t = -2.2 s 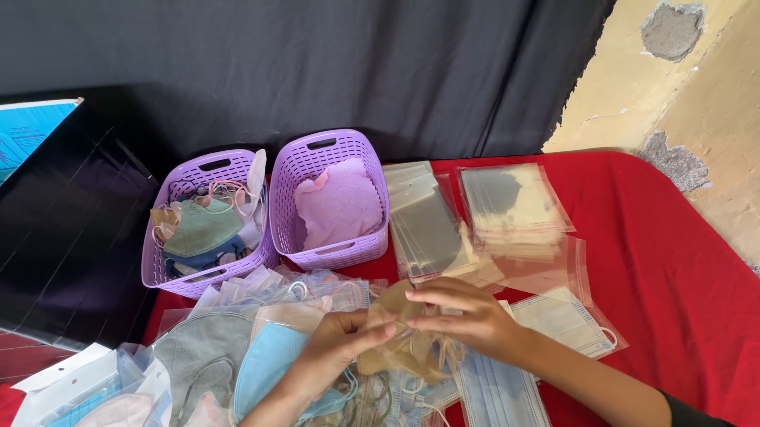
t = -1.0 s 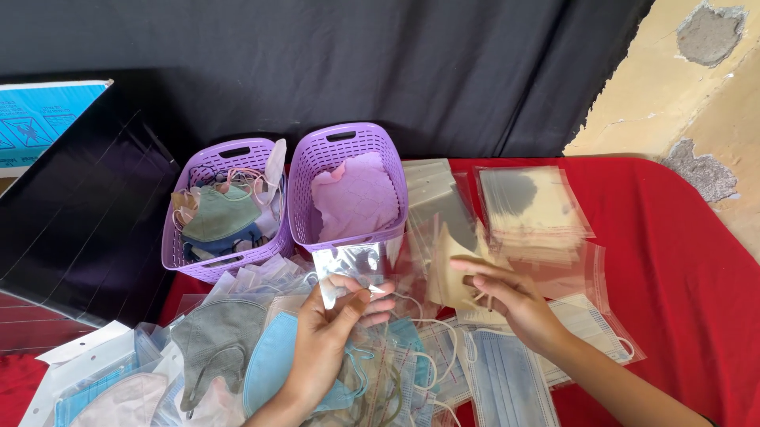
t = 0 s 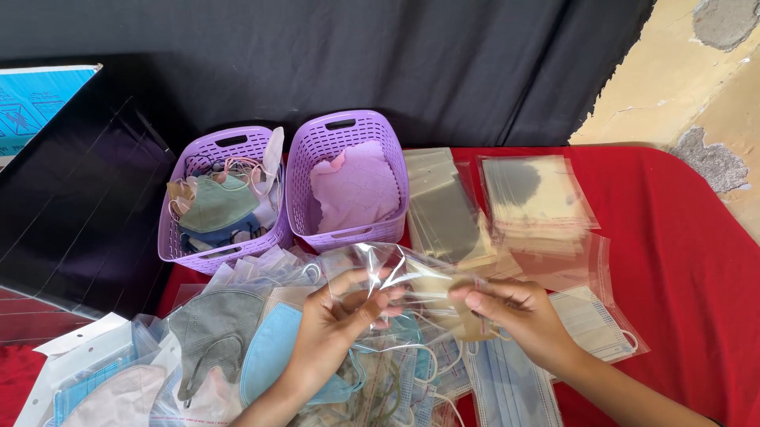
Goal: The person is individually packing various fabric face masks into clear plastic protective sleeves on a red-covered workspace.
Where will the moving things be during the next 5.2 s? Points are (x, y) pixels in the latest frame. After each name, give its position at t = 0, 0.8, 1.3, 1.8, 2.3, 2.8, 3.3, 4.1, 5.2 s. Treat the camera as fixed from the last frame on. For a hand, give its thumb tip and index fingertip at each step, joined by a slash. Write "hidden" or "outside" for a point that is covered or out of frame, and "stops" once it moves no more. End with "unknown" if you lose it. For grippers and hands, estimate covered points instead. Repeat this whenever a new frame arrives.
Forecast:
beige fabric mask: (449, 302) (568, 299) (526, 258) (486, 270) (494, 276) (490, 273) (474, 296) (460, 306) (445, 318)
clear plastic sleeve: (392, 297) (401, 289) (404, 297) (392, 292) (408, 296) (409, 290) (392, 293) (387, 295) (423, 302)
left hand: (382, 301)/(387, 273) (379, 298)/(378, 272) (380, 305)/(387, 274) (373, 297)/(374, 268) (385, 306)/(388, 276) (389, 313)/(380, 280) (391, 311)/(389, 274) (394, 316)/(398, 278) (424, 344)/(419, 307)
right hand: (471, 299)/(451, 295) (608, 338)/(653, 347) (579, 276)/(603, 274) (524, 274)/(524, 245) (522, 266)/(528, 245) (526, 266)/(534, 242) (512, 290)/(509, 265) (503, 295)/(500, 278) (464, 314)/(450, 293)

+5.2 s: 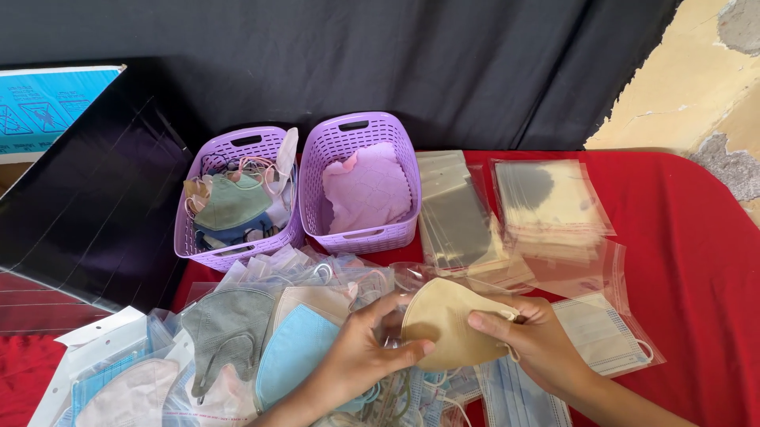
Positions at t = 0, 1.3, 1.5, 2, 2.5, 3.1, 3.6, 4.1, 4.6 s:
beige fabric mask: (455, 323) (456, 321) (449, 328) (387, 305) (312, 322) stops
clear plastic sleeve: (433, 306) (458, 318) (453, 324) (390, 304) (318, 318) stops
green fabric mask: (233, 203) (233, 203) (233, 203) (233, 203) (239, 189) (242, 174) (404, 300) (409, 321) (409, 324)
clear plastic sleeve: hidden hidden hidden hidden hidden hidden hidden (543, 198) (598, 151)
left hand: (433, 348)/(429, 310) (433, 339)/(435, 310) (422, 326)/(424, 297) (342, 282)/(339, 282) (242, 211)/(251, 201) (230, 189)/(230, 184) (373, 304)/(378, 277) (388, 321)/(374, 257) (383, 320)/(401, 308)
right hand: (474, 319)/(460, 297) (467, 322)/(445, 297) (463, 327)/(452, 320) (495, 351)/(473, 315) (471, 340)/(456, 305) (470, 340)/(455, 308) (505, 289)/(486, 258) (567, 209)/(569, 202) (609, 173)/(602, 167)

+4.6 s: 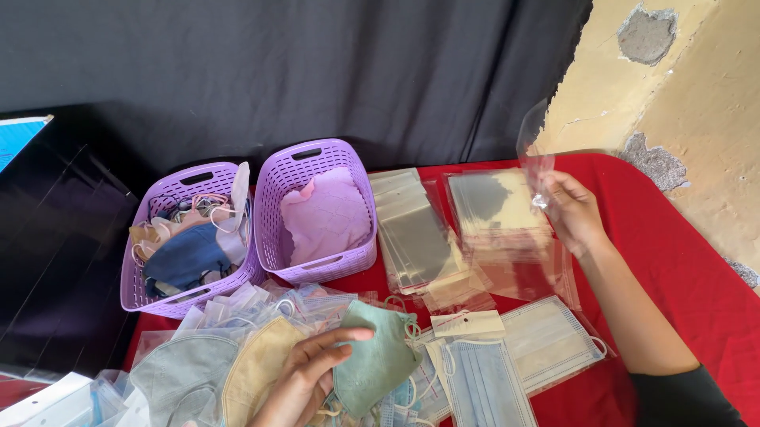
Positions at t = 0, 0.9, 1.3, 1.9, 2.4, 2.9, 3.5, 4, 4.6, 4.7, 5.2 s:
green fabric mask: (374, 353) (373, 364) (395, 373) (418, 342) (430, 342) outside (408, 410) (438, 296) (441, 307) (435, 315) (417, 349)
clear plastic sleeve: (537, 160) (405, 345) (434, 358) (433, 333) (435, 347) (392, 418) (373, 406) (359, 400) (346, 418) (348, 417) outside
left hand: (351, 350)/(368, 336) (357, 353)/(375, 337) (370, 368)/(389, 348) outside/(414, 388) outside/(401, 360) (378, 378)/(376, 375) (355, 366)/(382, 373) (374, 385)/(373, 371) (380, 392)/(375, 361) (379, 393)/(376, 365) (376, 392)/(383, 376)
right hand: (548, 180)/(543, 175) (450, 279)/(439, 253) (417, 353)/(400, 312) (462, 269)/(420, 324) (446, 327)/(431, 325) outside (419, 384)/(406, 397) (451, 287)/(451, 232) (474, 293)/(497, 312) (465, 302)/(476, 313) (453, 337)/(447, 322)

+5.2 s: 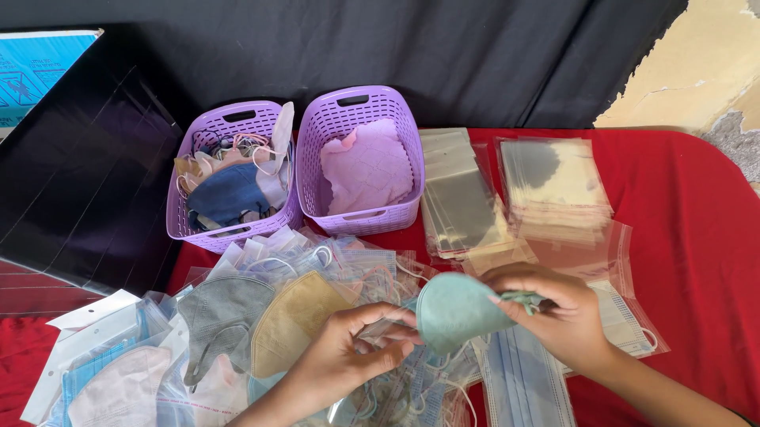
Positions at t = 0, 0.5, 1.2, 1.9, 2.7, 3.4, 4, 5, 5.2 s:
green fabric mask: (463, 311) (443, 364) (431, 388) (454, 294) (457, 312) (447, 331) (443, 325) (442, 332) (434, 331)
clear plastic sleeve: (368, 374) (372, 376) (399, 376) (393, 332) (415, 313) (419, 322) stops
left hand: (411, 347)/(417, 332) (409, 357)/(417, 327) (419, 354)/(432, 330) (383, 307)/(398, 280) (381, 302)/(398, 290) (403, 322)/(401, 294) (403, 332)/(401, 295) (403, 328)/(394, 276) (411, 335)/(403, 285)
right hand: (495, 305)/(492, 289) (458, 353)/(448, 342) (441, 376)/(438, 369) (481, 292)/(482, 286) (482, 310)/(469, 290) (469, 321)/(456, 320) (467, 326)/(461, 301) (477, 328)/(460, 315) (464, 333)/(457, 324)

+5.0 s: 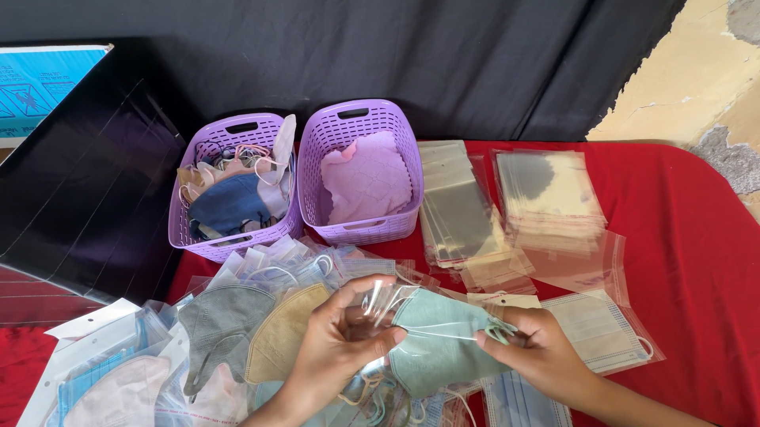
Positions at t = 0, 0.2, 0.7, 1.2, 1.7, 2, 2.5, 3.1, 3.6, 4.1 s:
green fabric mask: (442, 342) (434, 340) (426, 335) (431, 341) (433, 340) (439, 328) (446, 315) (463, 297) (404, 317) (344, 327)
clear plastic sleeve: (422, 332) (421, 331) (419, 328) (422, 335) (423, 333) (431, 322) (448, 311) (471, 292) (412, 318) (350, 323)
left hand: (403, 337)/(394, 286) (411, 344)/(402, 294) (397, 326)/(386, 286) (398, 329)/(387, 289) (411, 343)/(407, 295) (412, 328)/(404, 292) (434, 310)/(422, 266) (443, 301)/(433, 271) (365, 295)/(346, 307) (314, 292)/(306, 257)
right hand: (476, 337)/(459, 325) (463, 342)/(456, 333) (459, 353)/(453, 313) (463, 346)/(451, 309) (458, 344)/(447, 331) (463, 333)/(459, 305) (463, 319)/(500, 335) (476, 300)/(466, 274) (559, 271)/(524, 241) (467, 352)/(450, 304)

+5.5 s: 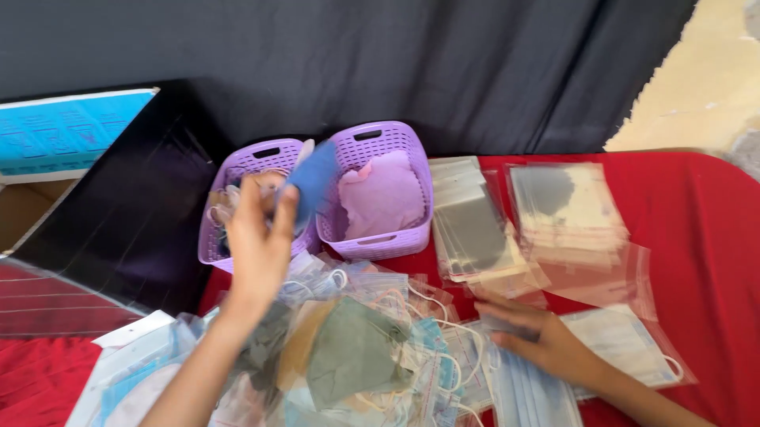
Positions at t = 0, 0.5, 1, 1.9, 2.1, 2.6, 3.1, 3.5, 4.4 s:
dark blue fabric mask: (309, 184) (439, 340) (437, 326) (423, 316) (428, 318) (414, 301) (435, 305) (447, 315) (437, 368)
clear plastic sleeve: hidden (556, 208) (556, 204) (429, 310) (430, 315) (439, 298) (433, 304) (456, 326) (443, 365)
left hand: (289, 187)/(285, 193) (407, 316)/(417, 314) (405, 318)/(423, 291) (376, 283)/(420, 301) (402, 311)/(414, 301) (384, 304)/(396, 291) (404, 339)/(424, 339) (403, 336)/(390, 292) (393, 336)/(438, 337)
right hand: (492, 339)/(474, 302) (557, 221)/(542, 208) (578, 195)/(574, 192) (450, 336)/(438, 336) (481, 297)/(462, 272) (457, 308)/(445, 277) (474, 295)/(455, 306) (479, 305)/(470, 306) (461, 362)/(451, 366)

